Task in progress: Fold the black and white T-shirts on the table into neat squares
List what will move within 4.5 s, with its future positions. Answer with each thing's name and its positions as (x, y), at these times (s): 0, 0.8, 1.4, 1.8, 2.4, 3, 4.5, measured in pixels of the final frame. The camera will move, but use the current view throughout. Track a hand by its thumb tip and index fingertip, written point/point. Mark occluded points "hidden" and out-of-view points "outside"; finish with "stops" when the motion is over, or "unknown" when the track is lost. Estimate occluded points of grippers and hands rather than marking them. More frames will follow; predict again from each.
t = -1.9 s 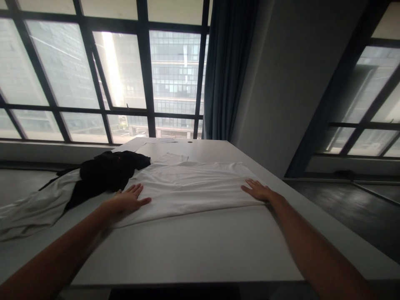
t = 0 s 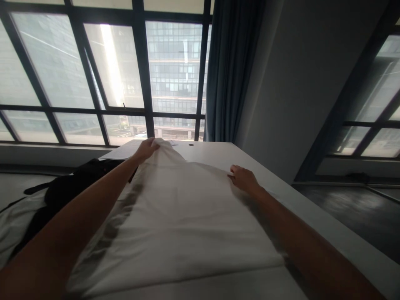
white T-shirt: (184, 215) (197, 231) (202, 228) (205, 231) (206, 224) (207, 225) (212, 209)
left hand: (160, 147)/(159, 146) (120, 222)/(118, 224) (143, 262)/(144, 253) (143, 245)/(137, 245) (138, 225)/(141, 211) (137, 228)/(138, 208) (185, 234)/(187, 215)
right hand: (229, 176)/(230, 174) (266, 193)/(263, 192) (274, 197)/(270, 193) (282, 196)/(274, 193) (275, 198)/(278, 189) unknown

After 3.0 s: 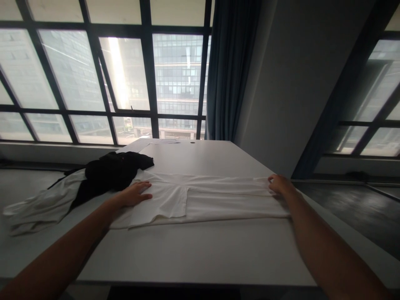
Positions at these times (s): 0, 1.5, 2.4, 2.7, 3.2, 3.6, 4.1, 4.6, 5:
white T-shirt: (203, 198) (208, 189) (199, 184) (199, 185) (191, 180) (180, 184) (183, 182) (182, 182) (179, 183)
left hand: (151, 196)/(150, 185) (186, 199)/(188, 190) (164, 161)/(164, 159) (188, 171)/(181, 167) (189, 167)/(188, 162) (172, 175)/(173, 174) (173, 223)/(178, 208) (173, 214)/(171, 215) (164, 210)/(164, 211)

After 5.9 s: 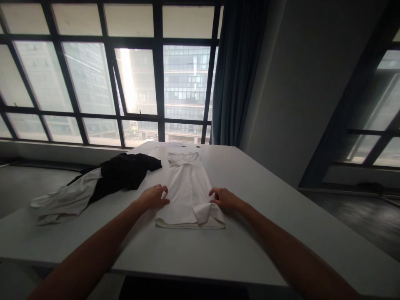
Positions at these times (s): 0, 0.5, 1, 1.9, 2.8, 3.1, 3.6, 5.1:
left hand: (170, 201)/(169, 195) (168, 201)/(169, 191) (177, 205)/(179, 193) (173, 189)/(174, 195) (175, 191)/(176, 184) (173, 196)/(177, 188) (168, 181)/(167, 178) (162, 204)/(171, 198)
right hand: (212, 202)/(210, 197) (218, 202)/(217, 199) (210, 205)/(206, 195) (218, 185)/(217, 193) (214, 191)/(209, 185) (217, 196)/(210, 190) (221, 195)/(213, 192) (218, 195)/(210, 195)

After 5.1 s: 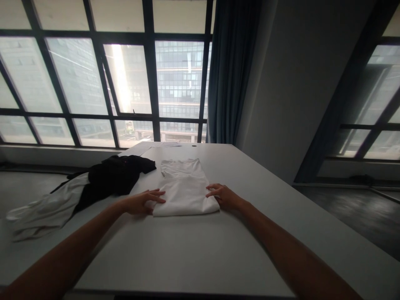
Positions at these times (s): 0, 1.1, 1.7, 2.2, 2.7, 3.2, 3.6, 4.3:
white T-shirt: (185, 190) (187, 190) (187, 189) (192, 188) (271, 182) (273, 181) stops
black T-shirt with pink lettering: (120, 172) (120, 172) (120, 172) (120, 172) (120, 172) (120, 172) (119, 173) (182, 194)
left hand: (155, 211)/(165, 203) (166, 188)/(169, 181) (184, 197)/(184, 187) (164, 189)/(164, 185) (164, 194)/(162, 188) (159, 188)/(158, 185) (121, 179)/(121, 176) (190, 221)/(196, 215)
right hand: (213, 198)/(206, 198) (208, 190)/(206, 183) (189, 196)/(190, 187) (198, 191)/(200, 184) (261, 181)/(272, 184) (258, 176)/(264, 178) (219, 184)/(221, 185) (207, 194)/(201, 185)

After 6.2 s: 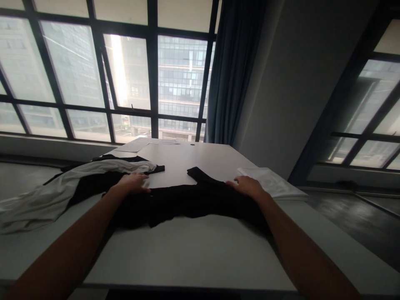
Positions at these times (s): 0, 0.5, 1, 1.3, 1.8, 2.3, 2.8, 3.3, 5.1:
black T-shirt with pink lettering: (194, 202) (190, 198) (190, 184) (189, 188) (187, 179) (191, 188) (189, 198) (185, 202) (181, 190)
left hand: (148, 190)/(147, 181) (145, 189)/(141, 186) (169, 153)/(167, 146) (166, 178)/(162, 171) (165, 177)/(163, 174) (136, 208)/(134, 204) (118, 220)/(113, 215) (121, 218)/(132, 199) (145, 149)/(146, 149)
right hand: (226, 184)/(233, 185) (235, 177)/(235, 175) (216, 148)/(224, 143) (211, 183)/(218, 176) (212, 178)/(214, 177) (253, 189)/(246, 195) (250, 204)/(268, 217) (258, 219)/(252, 207) (205, 160)/(208, 158)

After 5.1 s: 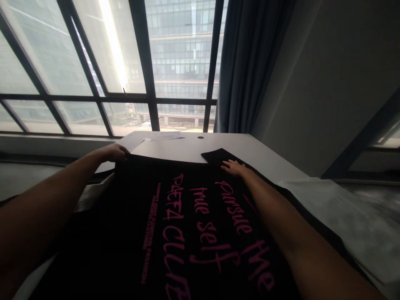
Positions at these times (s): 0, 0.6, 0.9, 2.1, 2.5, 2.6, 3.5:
black T-shirt with pink lettering: (184, 229) (188, 234) (186, 263) (198, 226) (196, 226) (196, 229) (194, 253)
left hand: (126, 161)/(129, 158) (152, 195)/(148, 183) (139, 221)/(142, 201) unknown
right hand: (220, 167)/(223, 162) (227, 196)/(234, 184) (254, 238)/(245, 217) (328, 227)/(311, 222) (311, 255)/(307, 228) (315, 262)/(305, 232) (297, 228)/(289, 220)

